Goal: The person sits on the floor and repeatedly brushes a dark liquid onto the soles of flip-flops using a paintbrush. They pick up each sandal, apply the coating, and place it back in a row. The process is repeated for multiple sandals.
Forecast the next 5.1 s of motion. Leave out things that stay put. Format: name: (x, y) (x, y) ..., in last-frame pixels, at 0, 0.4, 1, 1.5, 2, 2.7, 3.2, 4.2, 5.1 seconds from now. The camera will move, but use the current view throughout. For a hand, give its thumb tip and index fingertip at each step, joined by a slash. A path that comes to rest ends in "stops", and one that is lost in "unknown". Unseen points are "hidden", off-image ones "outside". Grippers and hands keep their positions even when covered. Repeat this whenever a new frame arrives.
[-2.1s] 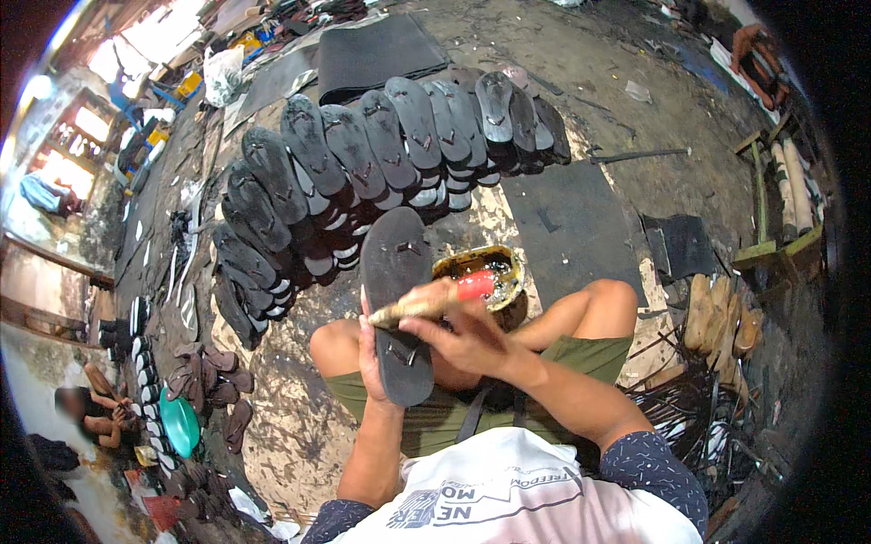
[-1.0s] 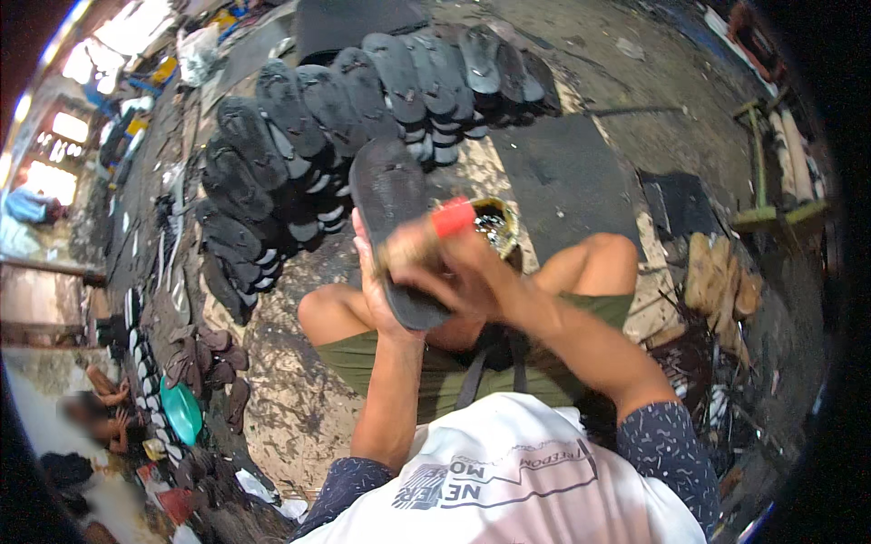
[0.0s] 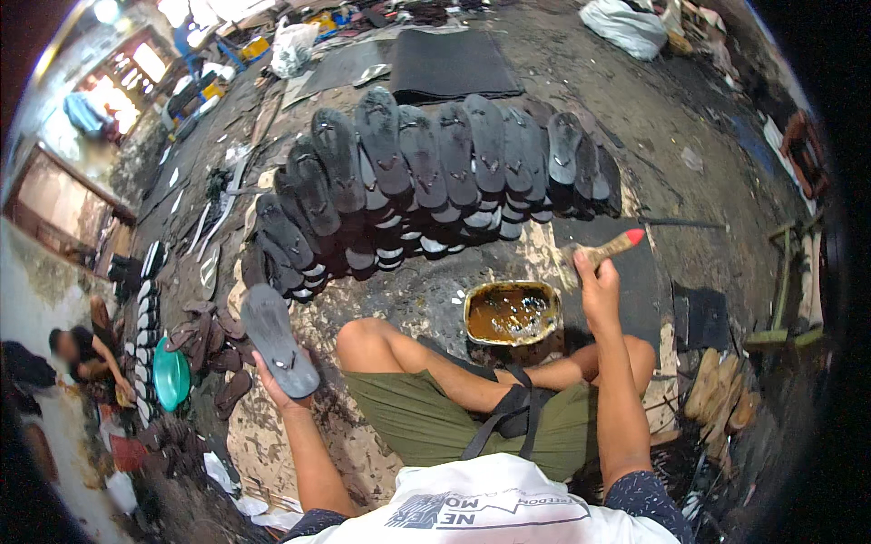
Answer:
paintbrush with red-tipped handle: (599, 253) (615, 266) (625, 245) (664, 220) (676, 229) (665, 217) (715, 233) (653, 196) (708, 263)
dark-soled flip-flop: (279, 340) (297, 380) (262, 256) (269, 260) stops
bunch of brown flip-flops: (207, 340) (207, 340) (207, 340) (207, 340) (212, 338) (253, 391) (316, 409) stops
brown flip-flop with straps: hidden hidden (185, 334) (185, 334) (185, 334) (185, 334) (208, 335) (261, 386) hidden
brown flip-flop with dark sole: hidden (198, 306) (198, 306) (198, 306) (198, 306) (198, 306) (198, 306) (198, 306) (219, 336)
left hand: (246, 358)/(275, 333) (307, 415)/(310, 414) (284, 290)/(274, 288) (234, 330)/(200, 341) (228, 341)/(213, 332) (267, 411)/(268, 394) (236, 332)/(210, 328) (221, 341)/(218, 336) (197, 333)/(195, 339)
right hand: (581, 252)/(577, 255) (603, 266)/(599, 270) (616, 242)/(617, 247) (647, 219)/(657, 224) (657, 227)/(669, 235) (641, 222)/(660, 230) (703, 231)/(713, 235) (631, 208)/(649, 214) (698, 265)/(701, 267)

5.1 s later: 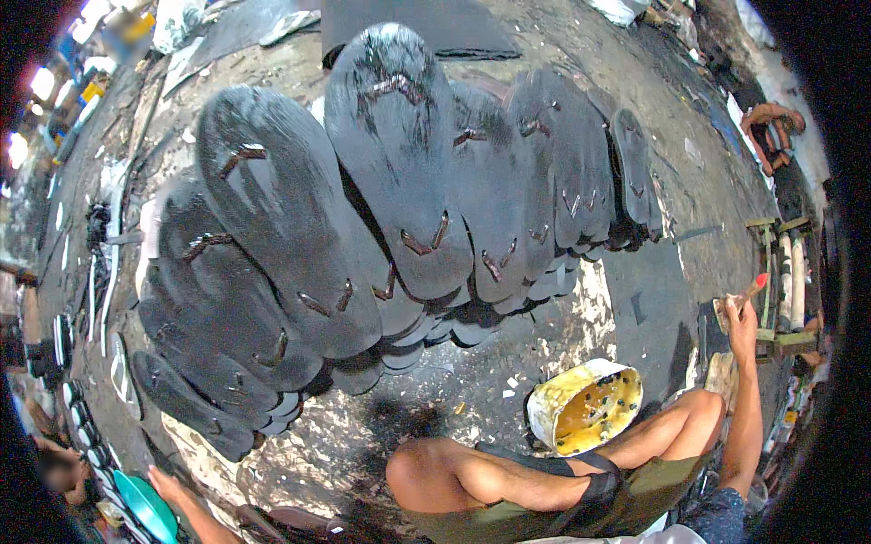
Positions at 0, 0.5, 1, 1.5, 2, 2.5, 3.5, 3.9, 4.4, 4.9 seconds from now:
paintbrush with red-tipped handle: (739, 299) (684, 285) (718, 329) (666, 333) (668, 384) (685, 423) (627, 534) (694, 425) (742, 408) (721, 369)
brown flip-flop with dark sole: (174, 463) (198, 477) (207, 513) outside outside (598, 496) (610, 477) (627, 464) (624, 265) (623, 213)
left hand: (148, 465)/(148, 466) (223, 489)/(220, 488) (234, 539)/(220, 530) outside outside/(426, 543) (568, 503)/(563, 460) (574, 512)/(552, 464) (602, 481)/(591, 430) (610, 240)/(626, 227) (381, 482)/(410, 485)
right hand: (732, 302)/(730, 299) (675, 292)/(670, 292) (713, 330)/(699, 324) (650, 353)/(637, 339) (654, 403)/(655, 385) (670, 454)/(666, 439) outside/(620, 537) (664, 475)/(670, 459) (731, 420)/(733, 399) (719, 369)/(710, 347)

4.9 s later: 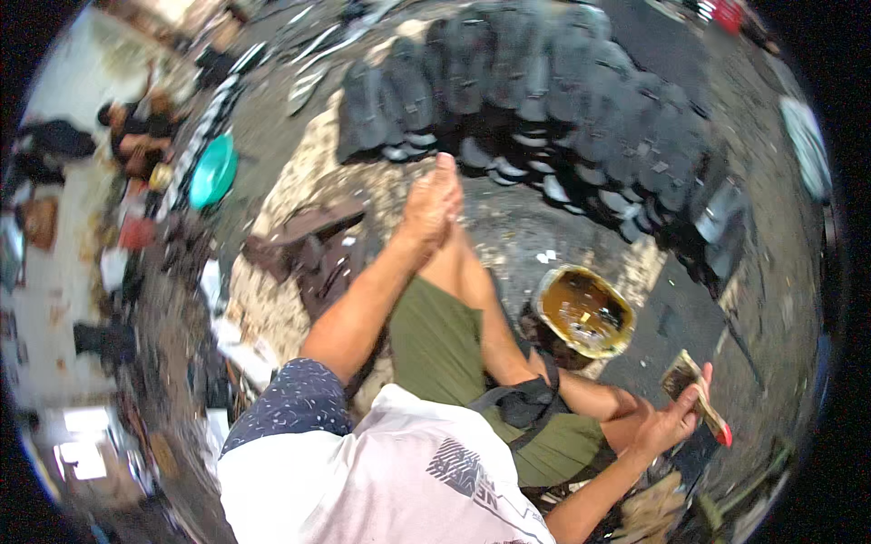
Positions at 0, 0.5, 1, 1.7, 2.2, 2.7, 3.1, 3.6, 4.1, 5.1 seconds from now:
paintbrush with red-tipped handle: (697, 397) (660, 320) (643, 307) (713, 350) (648, 269) (652, 266) (540, 367) (562, 399) (683, 445) (599, 290)
brown flip-flop with dark sole: (684, 196) (701, 174) stops
brown flip-flop with dark sole: (320, 220) (321, 206) (419, 252) (443, 218) (514, 316) (512, 304) (525, 243) (543, 237) (689, 149) (689, 149)
left hand: (439, 159)/(443, 196) (291, 211)/(293, 203) (405, 280)/(398, 232) (419, 250)/(436, 218) (483, 293)/(519, 276) (459, 276)/(509, 267) (489, 217)/(542, 228) (521, 210)/(569, 234) (619, 157)/(629, 167) (299, 242)/(298, 225)
right hand: (696, 383)/(700, 368) (643, 314)/(643, 306) (616, 313)/(626, 303) (712, 337)/(713, 323) (616, 280)/(618, 265) (612, 287)/(623, 262) (506, 370)/(519, 349) (535, 394)/(550, 379) (671, 428)/(684, 419) (593, 302)/(606, 298)

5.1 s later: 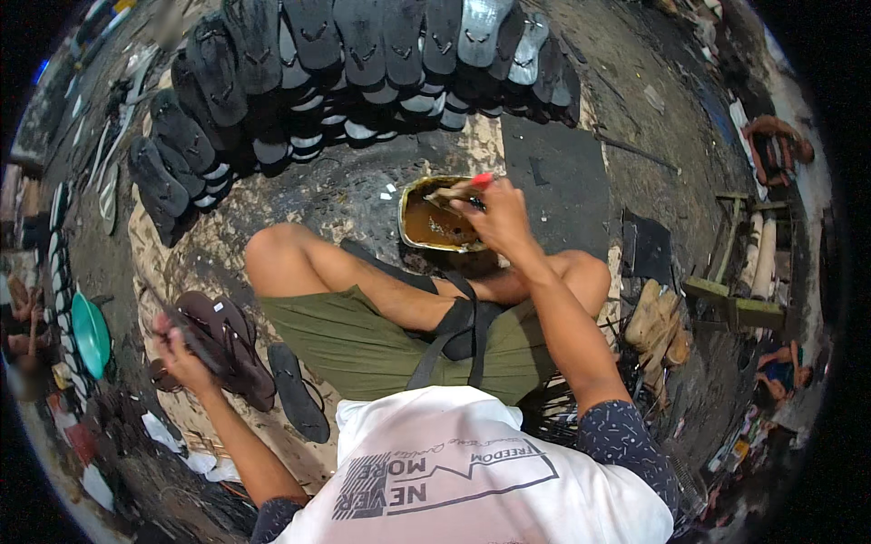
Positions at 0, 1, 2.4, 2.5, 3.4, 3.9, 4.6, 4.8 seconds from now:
paintbrush with red-tipped handle: (460, 189) (480, 194) (406, 324) (496, 295) (611, 177) (551, 177) (596, 192) (562, 155)
brown flip-flop with dark sole: (195, 341) (397, 247) (355, 172) (367, 164) (447, 12) stops
brown flip-flop with dark sole: (166, 377) (166, 377) (166, 377) (166, 377) (166, 377) (148, 353) (241, 257) (382, 236)
left hand: (178, 329)/(168, 314) (358, 256)/(372, 210) (318, 169)/(364, 146) (334, 159)/(383, 142) (147, 323)/(168, 327) (157, 356)/(147, 359) (237, 276)/(236, 240) (321, 239)/(363, 215)
right hand: (461, 203)/(472, 192) (456, 210)/(447, 193) (397, 339)/(397, 321) (467, 307)/(469, 293) (606, 177)/(599, 189) (522, 180)/(522, 168) (579, 196)/(578, 189) (542, 156)/(529, 149)

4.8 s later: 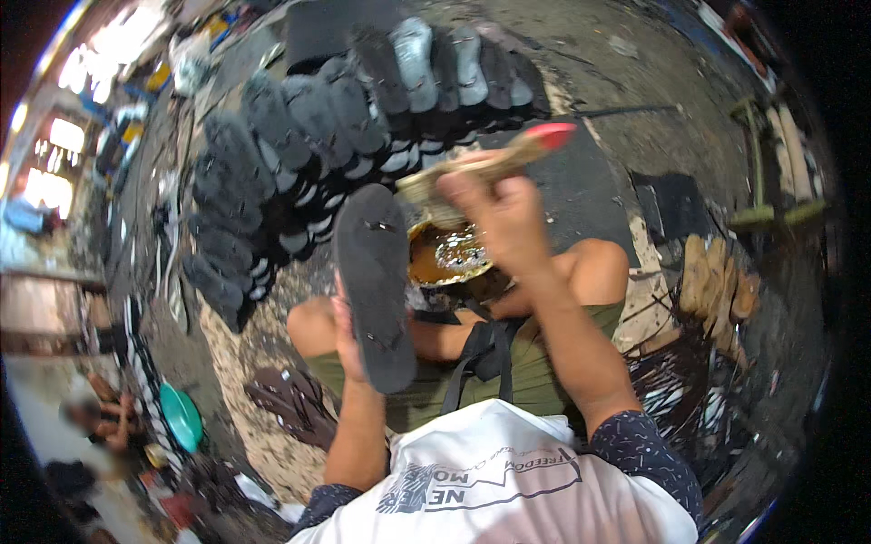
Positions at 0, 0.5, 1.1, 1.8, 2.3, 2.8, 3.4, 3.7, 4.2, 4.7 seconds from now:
paintbrush with red-tipped handle: (483, 163) (482, 157) (424, 293) (449, 343) (425, 238) (458, 220) (591, 160) (590, 145) (460, 223) (567, 177)
brown flip-flop with dark sole: (374, 287) (406, 291) (360, 264) (345, 247) (379, 280) (341, 271) (214, 265) stops
brown flip-flop with dark sole: hidden hidden hidden hidden hidden hidden hidden (272, 403) (254, 381) (278, 330)
left hand: (328, 301)/(360, 275) (361, 312)/(372, 272) (320, 281)/(335, 249) (308, 256)/(346, 222) (353, 311)/(389, 280) (297, 285)/(335, 258) (220, 307)/(228, 302) (237, 397)/(256, 395) (252, 387)/(249, 381) (291, 348)/(274, 326)
right hand: (459, 175)/(455, 173) (448, 173)/(446, 177) (399, 324)/(396, 306) (404, 366)/(392, 345) (393, 259)/(392, 234) (441, 246)/(438, 235) (570, 161)/(569, 154) (576, 152)/(579, 156) (457, 237)/(462, 223) (550, 192)/(553, 182)

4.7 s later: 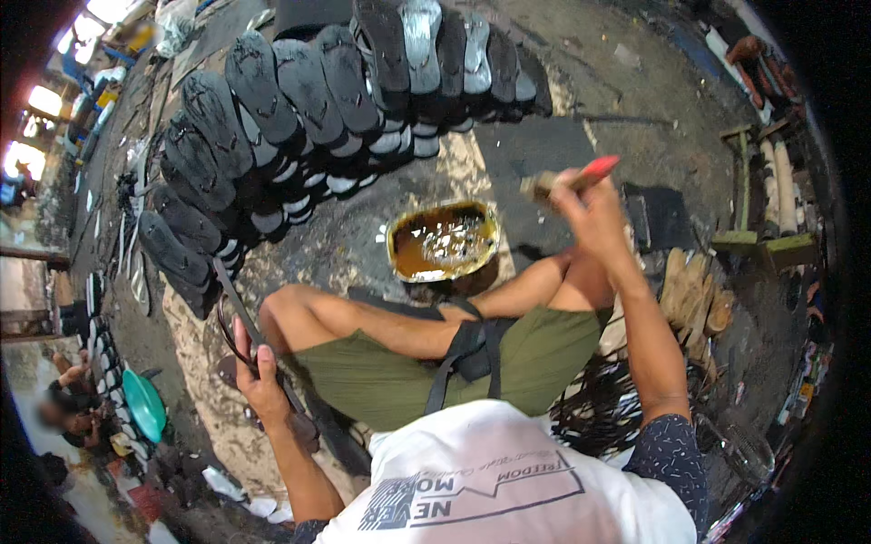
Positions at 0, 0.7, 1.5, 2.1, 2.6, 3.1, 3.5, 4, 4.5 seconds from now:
paintbrush with red-tipped handle: (569, 180) (478, 161) (425, 323) (585, 203) (552, 179) (591, 225) (581, 206) (526, 204) (499, 199)
brown flip-flop with dark sole: (245, 326) (416, 308) (382, 251) (187, 302) (231, 334) (226, 313) (177, 242) (172, 251) (172, 251)
brown flip-flop with straps: hidden hidden hidden hidden (252, 415) (252, 415) (252, 415) (252, 415) (271, 417)
left hand: (261, 347)/(241, 321) (330, 326)/(336, 280) (315, 252)/(319, 209) (190, 309)/(209, 270) (249, 370)/(249, 356) (216, 327)/(207, 320) (178, 229)/(171, 219) (263, 376)/(250, 379) (291, 417)/(266, 418)
right hand: (550, 193)/(552, 183) (442, 185)/(436, 185) (394, 340)/(388, 318) (549, 215)/(543, 195) (513, 186)/(511, 175) (549, 200)/(540, 191) (550, 204)/(543, 192) (492, 207)/(485, 207) (478, 212)/(476, 204)

